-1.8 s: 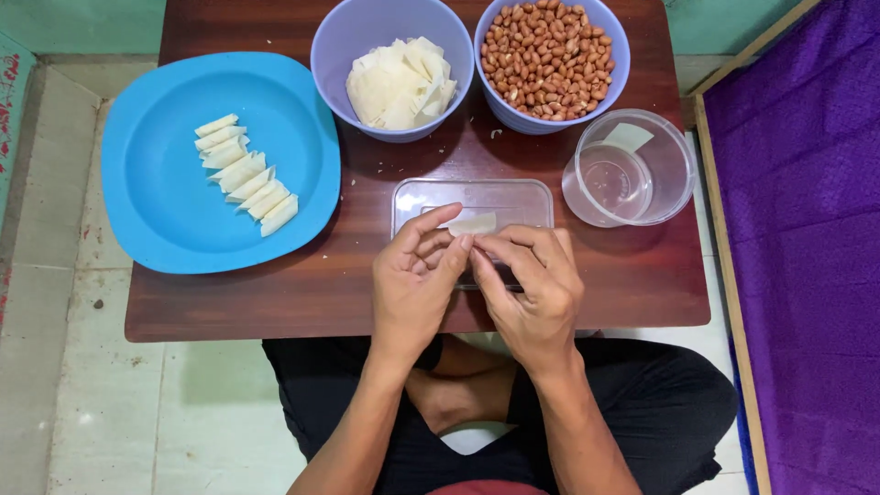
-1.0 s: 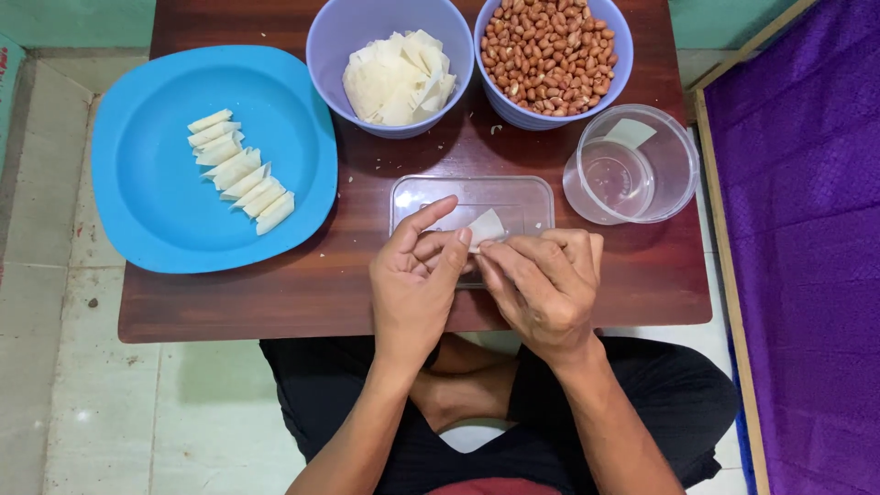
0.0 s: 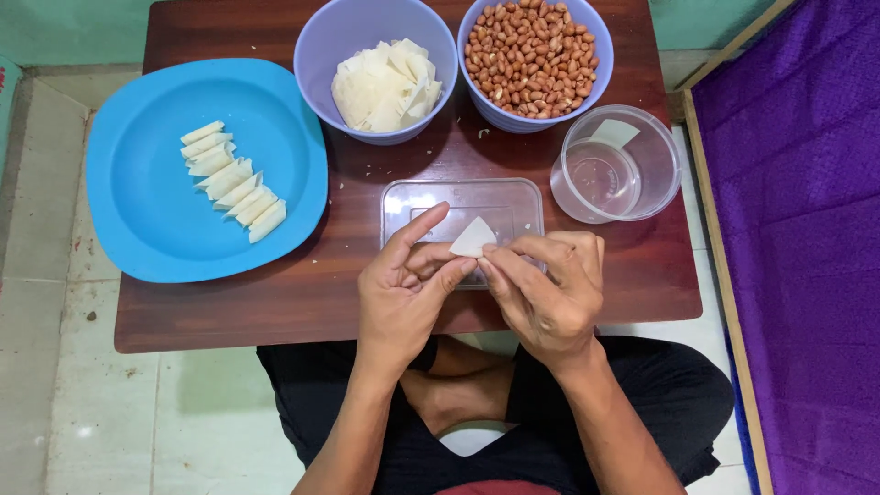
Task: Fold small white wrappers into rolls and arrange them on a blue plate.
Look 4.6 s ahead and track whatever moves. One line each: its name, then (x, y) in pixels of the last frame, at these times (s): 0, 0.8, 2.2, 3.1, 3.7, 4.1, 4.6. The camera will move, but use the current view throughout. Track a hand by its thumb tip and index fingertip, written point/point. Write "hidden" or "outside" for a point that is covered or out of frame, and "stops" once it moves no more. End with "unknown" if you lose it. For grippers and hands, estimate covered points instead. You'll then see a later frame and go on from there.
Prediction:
small white wrapper: (473, 241) (475, 263) (473, 257) (524, 239) (554, 201) stops
left hand: (470, 264)/(441, 205) (478, 269)/(456, 217) (483, 271)/(471, 239) (520, 241)/(525, 245) (557, 198)/(559, 208) (555, 199)/(555, 208) (553, 205)/(553, 227)
right hand: (487, 258)/(483, 250) (495, 259)/(518, 214) (486, 268)/(508, 208) (560, 237)/(594, 205) (658, 173)/(614, 193) (697, 182)/(622, 192) (631, 235)/(567, 208)

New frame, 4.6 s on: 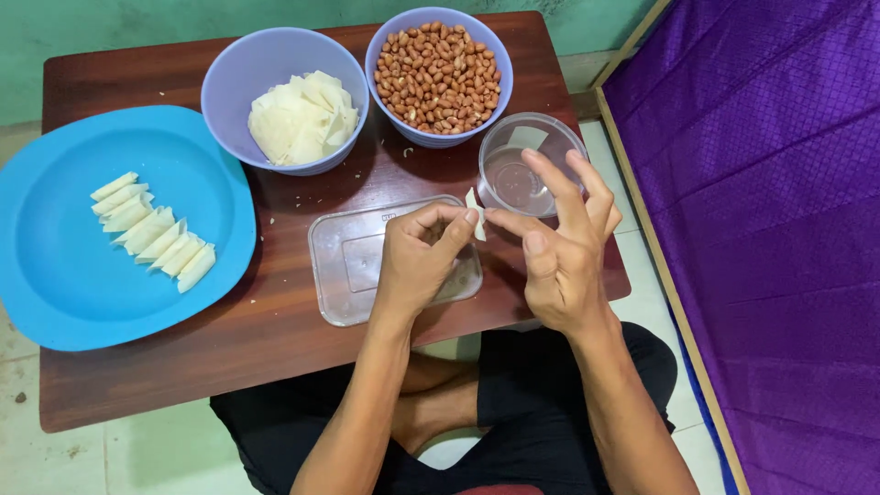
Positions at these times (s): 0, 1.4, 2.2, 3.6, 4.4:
small white wrapper: (476, 214) (489, 219) (490, 223) (428, 276) hidden
left hand: (473, 213)/(478, 233) (483, 216)/(489, 223) (486, 222)/(492, 221) (435, 260)/(439, 248) (351, 288)/(352, 279)
right hand: (537, 233)/(485, 214) (517, 225)/(509, 208) (503, 224)/(497, 223) (441, 267)/(431, 259) (360, 287)/(355, 284)

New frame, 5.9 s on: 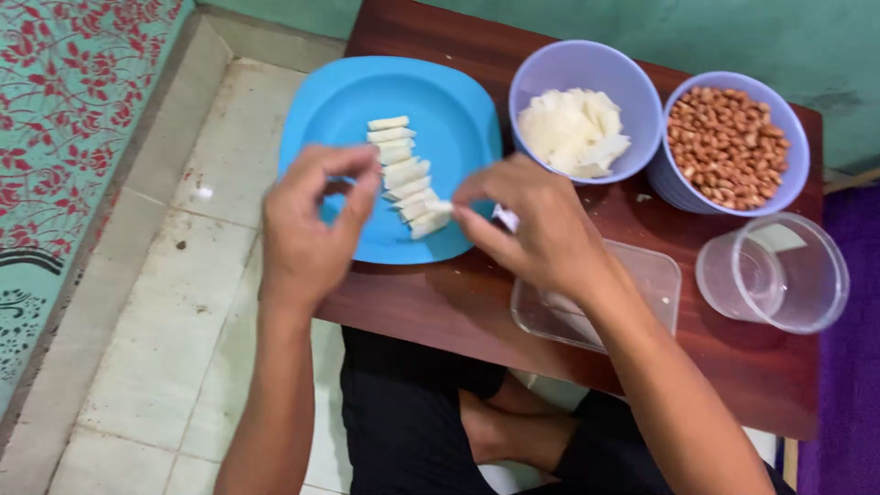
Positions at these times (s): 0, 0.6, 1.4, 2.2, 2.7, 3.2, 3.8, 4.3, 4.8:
small white wrapper: (440, 208) (379, 110) (378, 118) (385, 121) stops
small white wrapper: hidden hidden hidden hidden hidden hidden (642, 107) (651, 112) (648, 124)
left hand: (373, 172)/(373, 151) (352, 106)/(373, 80) (353, 107)/(378, 84) (463, 125)/(490, 93) (617, 134)/(627, 104) (551, 117)/(557, 122) (614, 112)/(625, 108) (544, 146)/(554, 115) (637, 132)/(661, 114)
right hand: (451, 212)/(451, 206) (392, 112)/(397, 107) (392, 110)/(401, 120) (633, 137)/(636, 128) (651, 128)/(657, 89) (627, 136)/(619, 109) (629, 133)/(653, 86) (675, 117)/(680, 86) (648, 135)/(671, 81)

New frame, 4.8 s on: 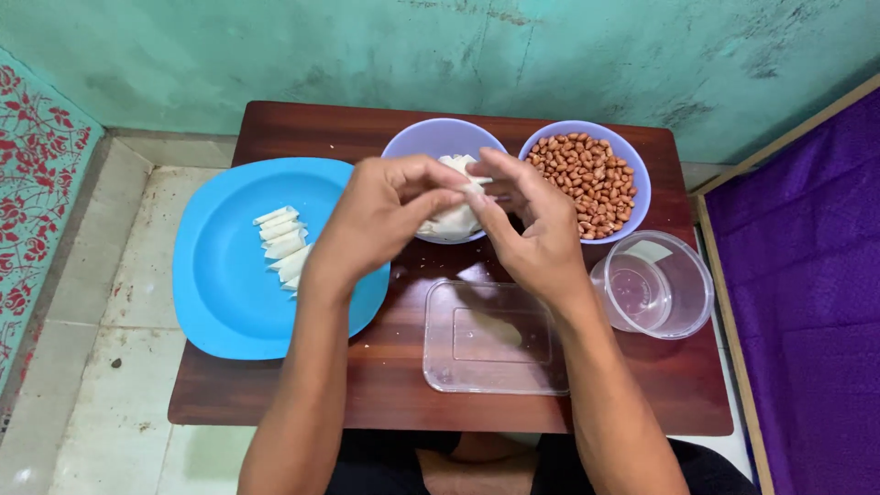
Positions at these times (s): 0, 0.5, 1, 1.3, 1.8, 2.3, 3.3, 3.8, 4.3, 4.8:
small white wrapper: (472, 188) (457, 224) (484, 263) (527, 296) (542, 309) (546, 323) (555, 319) (558, 323) (550, 322) (550, 319)
left hand: (462, 198)/(478, 178) (453, 192)/(459, 205) (464, 206)/(492, 231) (549, 308)/(553, 275) (544, 296)/(549, 296) (555, 323)/(550, 319) (561, 327)/(564, 316) (556, 329)/(551, 322) (544, 326)/(540, 317) (562, 333)/(559, 316)
right hand: (476, 197)/(481, 150) (475, 213)/(474, 198) (499, 262)/(492, 248) (547, 300)/(546, 281) (574, 316)/(574, 297) (557, 319)/(562, 307) (573, 319)/(567, 316) (564, 319)/(559, 314) stops

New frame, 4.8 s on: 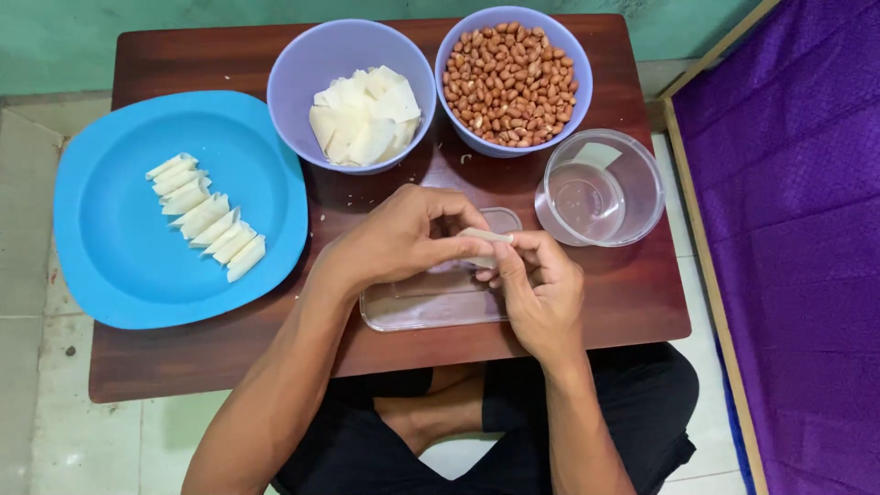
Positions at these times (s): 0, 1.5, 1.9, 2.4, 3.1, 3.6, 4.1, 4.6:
small white wrapper: (483, 245) (458, 272) (461, 270) (460, 277) (463, 280) (469, 270) (452, 272) (450, 286)
left hand: (492, 257)/(490, 239) (459, 264)/(457, 270) (464, 280)/(459, 250) (457, 263)/(462, 257) (456, 265)/(459, 279) (459, 266)/(458, 270) (452, 253)/(438, 279) (462, 263)/(454, 275)
right hand: (498, 243)/(492, 245) (467, 260)/(464, 255) (479, 264)/(478, 255) (472, 268)/(473, 264) (480, 263)/(477, 266) (489, 258)/(479, 259) (465, 266)/(463, 301) (459, 274)/(464, 307)

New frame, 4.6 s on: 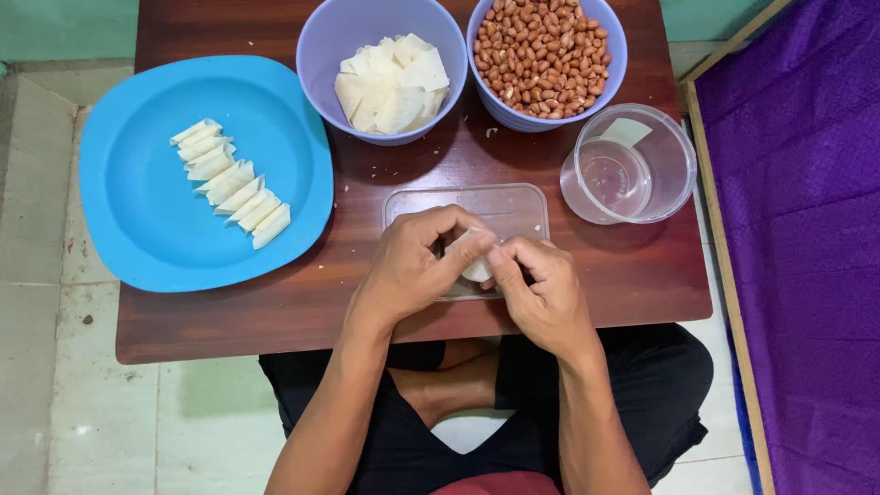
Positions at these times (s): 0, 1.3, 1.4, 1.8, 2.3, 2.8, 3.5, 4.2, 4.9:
small white wrapper: (476, 260) (460, 239) (459, 242) (466, 243) stops
left hand: (492, 234)/(483, 247) (434, 189)/(429, 237) (435, 192)/(426, 241) (466, 170)/(429, 226) (489, 66)/(501, 57) (479, 100)/(500, 91) (497, 126)/(502, 127) (470, 116)/(496, 67) (486, 123)/(499, 101)
right hand: (487, 246)/(490, 281) (464, 253)/(465, 242) (470, 249)/(472, 233) (531, 222)/(523, 212) (498, 81)/(500, 28) (566, 57)/(554, 7) (545, 86)/(535, 63) (550, 80)/(539, 57) (553, 92)/(541, 71)

